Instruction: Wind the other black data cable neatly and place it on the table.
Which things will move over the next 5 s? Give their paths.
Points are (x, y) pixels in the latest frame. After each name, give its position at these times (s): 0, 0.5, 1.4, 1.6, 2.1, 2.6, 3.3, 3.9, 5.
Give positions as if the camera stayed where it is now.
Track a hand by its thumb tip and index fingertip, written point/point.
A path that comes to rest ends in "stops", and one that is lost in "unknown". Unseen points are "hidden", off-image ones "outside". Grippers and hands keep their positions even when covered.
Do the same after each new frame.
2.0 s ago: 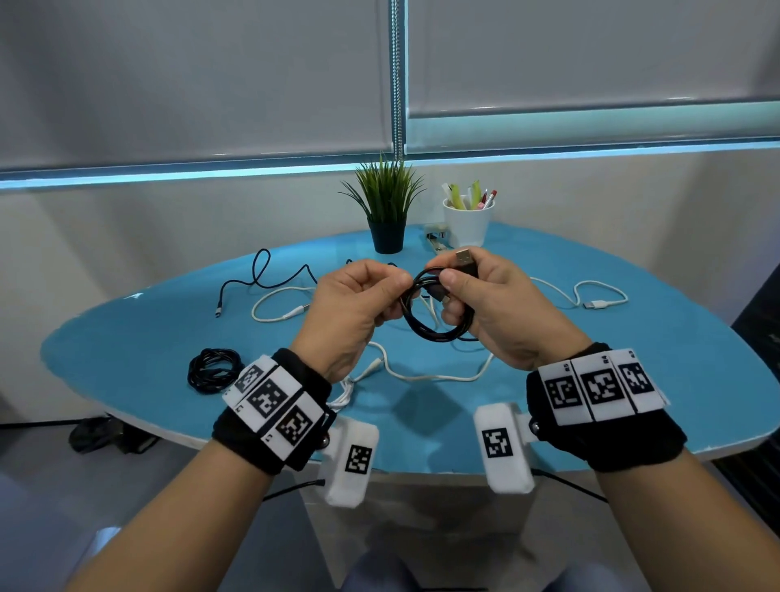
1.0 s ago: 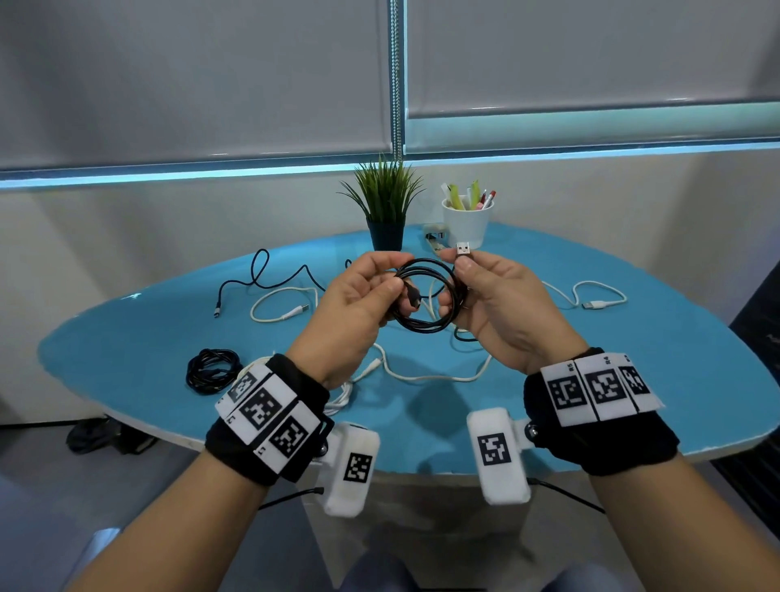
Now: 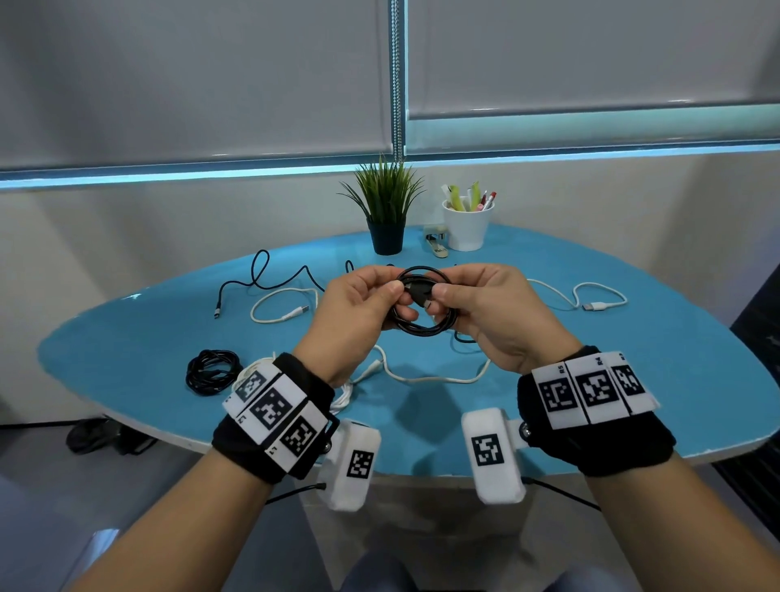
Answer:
black data cable: (423, 300) (422, 307) (428, 309) (433, 314) (421, 310) (418, 310) (422, 316) (417, 313) (412, 321)
left hand: (397, 283)/(411, 275) (392, 284)/(408, 292) (402, 302)/(419, 303) (403, 309)/(418, 318) (395, 297)/(406, 299) (390, 295)/(403, 299) (396, 310)/(408, 316) (392, 308)/(405, 319) (400, 305)/(394, 300)
right hand: (434, 292)/(422, 284) (429, 297)/(426, 296) (432, 281)/(426, 275) (443, 272)/(436, 283) (429, 277)/(424, 297) (425, 295)/(417, 298) (429, 291)/(421, 301) (423, 293)/(412, 288) (418, 305)/(433, 329)

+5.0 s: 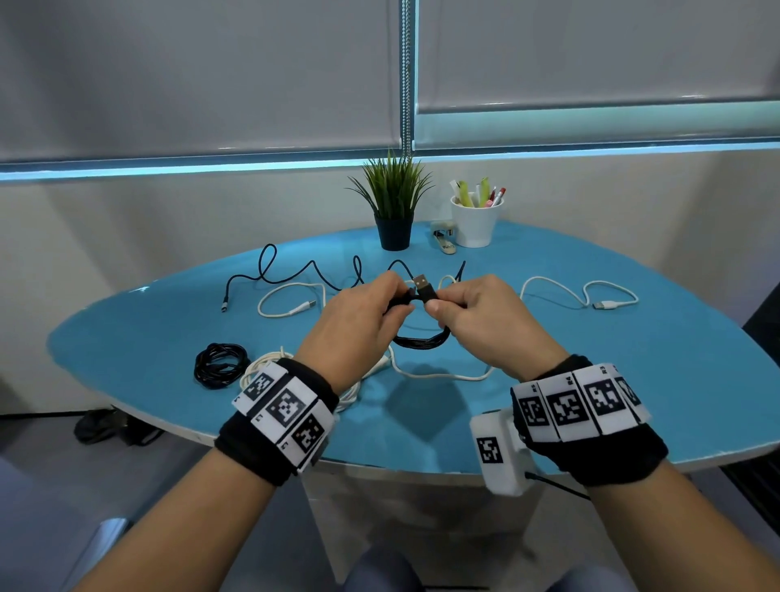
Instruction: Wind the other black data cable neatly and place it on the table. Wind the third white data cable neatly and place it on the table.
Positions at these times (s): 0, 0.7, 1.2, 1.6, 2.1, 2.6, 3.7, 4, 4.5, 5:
black data cable: (422, 317) (372, 326) (292, 327) (273, 323) (275, 341) stops
white data cable: (489, 371) (489, 371) (489, 371) (489, 371) (489, 371) (432, 352) (484, 336) (491, 343) (472, 257) (490, 288)
left hand: (410, 301)/(404, 295) (363, 306)/(346, 290) (278, 321)/(272, 317) (254, 317)/(265, 319) (268, 332)/(273, 330) (343, 388)/(341, 375) (481, 352)/(483, 359) (477, 388)/(477, 393) (428, 231)/(425, 236) (455, 356)/(460, 340)
right hand: (428, 301)/(443, 325) (384, 317)/(386, 309) (350, 339)/(346, 341) (365, 372)/(353, 367) (381, 337)/(381, 344) (390, 312)/(394, 324) (517, 223)/(510, 236) (530, 227)/(519, 232) (479, 265)/(466, 304) (543, 211)/(532, 231)

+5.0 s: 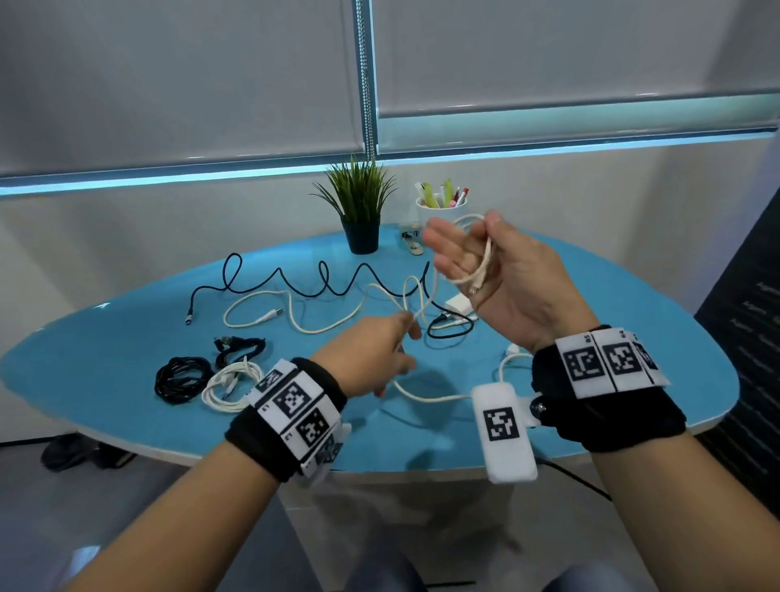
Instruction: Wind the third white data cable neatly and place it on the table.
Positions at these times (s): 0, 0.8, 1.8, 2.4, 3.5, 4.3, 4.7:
white data cable: (436, 287) (411, 298) (467, 268) (427, 304) (425, 323) (343, 355) (344, 357)
left hand: (414, 355)/(419, 339) (368, 264)/(373, 269) (447, 374)/(457, 364) (416, 311)/(423, 293) (405, 417)/(405, 426) (323, 324)/(347, 338) (316, 319)/(315, 362)
right hand: (484, 211)/(472, 230) (414, 280)/(424, 303) (466, 227)/(454, 221) (426, 287)/(429, 318) (398, 293)/(392, 309) (339, 299)/(345, 340) (348, 320)/(327, 335)

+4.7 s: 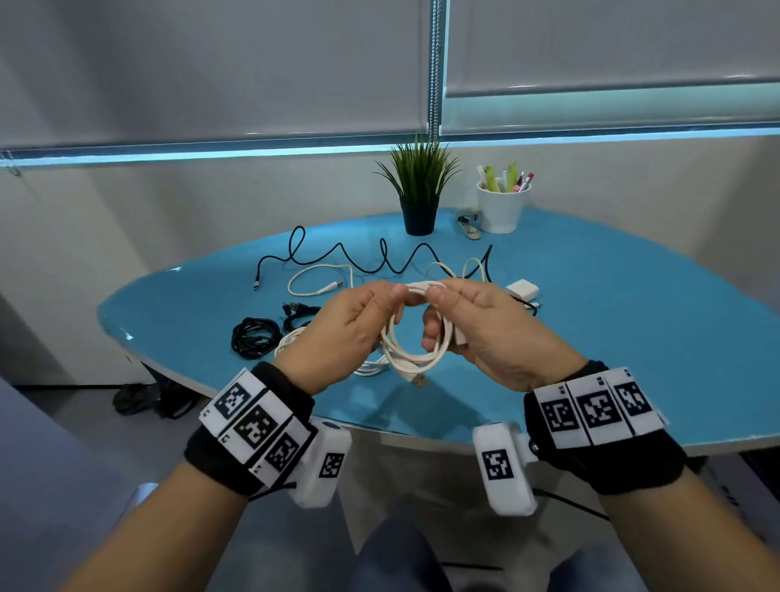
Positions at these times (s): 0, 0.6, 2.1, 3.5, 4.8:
white data cable: (417, 327) (422, 323) (419, 310) (424, 282) (422, 274)
left hand: (403, 285)/(397, 326) (399, 288)/(404, 318) (420, 323)/(415, 328) (342, 257)/(338, 260) (406, 284)/(421, 291)
right hand: (428, 290)/(406, 303) (435, 291)/(430, 314) (432, 277)/(416, 269) (444, 276)/(431, 267) (440, 260)/(427, 251)

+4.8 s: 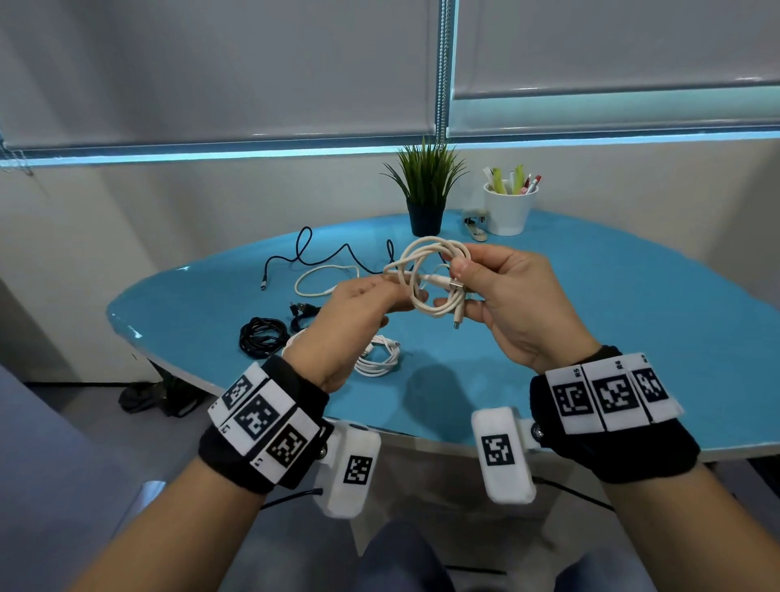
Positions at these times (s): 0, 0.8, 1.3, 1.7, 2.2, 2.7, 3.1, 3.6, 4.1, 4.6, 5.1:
white data cable: (431, 276) (412, 285) (426, 288) (428, 293) (432, 305) (438, 308) (441, 311) (441, 317) (440, 294) (437, 290) (435, 285)
left hand: (416, 285)/(430, 292) (390, 272)/(406, 278) (425, 296)/(435, 323) (428, 339)/(430, 312) (423, 351)/(422, 337) (422, 347)/(432, 329) (426, 348)/(436, 330) (421, 363)/(419, 357) (418, 341)/(413, 333) (409, 321)/(412, 323) (429, 323)/(418, 307)
right hand: (449, 262)/(436, 253) (427, 281)/(418, 268) (442, 272)/(429, 262) (444, 271)/(433, 268) (436, 286)/(416, 251) (437, 277)/(425, 273) (434, 276)/(419, 259) (435, 278)/(425, 275) (448, 258)/(438, 270) (446, 259)/(431, 251) (447, 275)/(427, 251)

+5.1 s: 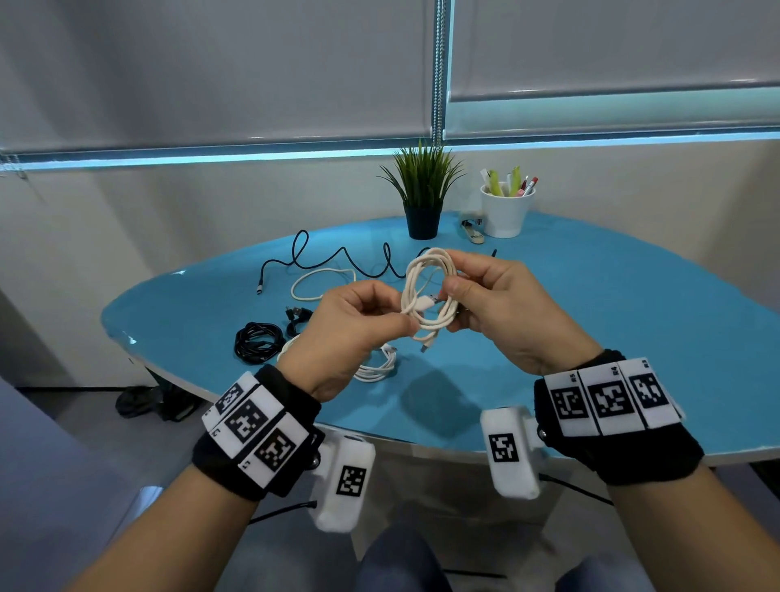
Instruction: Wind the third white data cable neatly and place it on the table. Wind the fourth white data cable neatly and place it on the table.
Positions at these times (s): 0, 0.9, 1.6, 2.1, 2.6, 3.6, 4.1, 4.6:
white data cable: (430, 290) (418, 287) (430, 323) (440, 356) stops
white data cable: (351, 275) (351, 275) (351, 275) (351, 275) (389, 309) (457, 203) (466, 169) (453, 148)
left hand: (424, 329)/(413, 313) (399, 306)/(418, 294) (416, 332)/(422, 337) (435, 356)/(433, 340) (441, 344)/(435, 331) (400, 227)/(397, 234) (411, 134)/(422, 148) (357, 99)/(374, 112)
right hand: (442, 280)/(422, 256) (432, 276)/(434, 273) (445, 313)/(445, 313) (459, 345)/(460, 338) (475, 288)/(467, 286) (532, 161)/(514, 167) (497, 201)/(518, 190) (497, 232)/(492, 241)

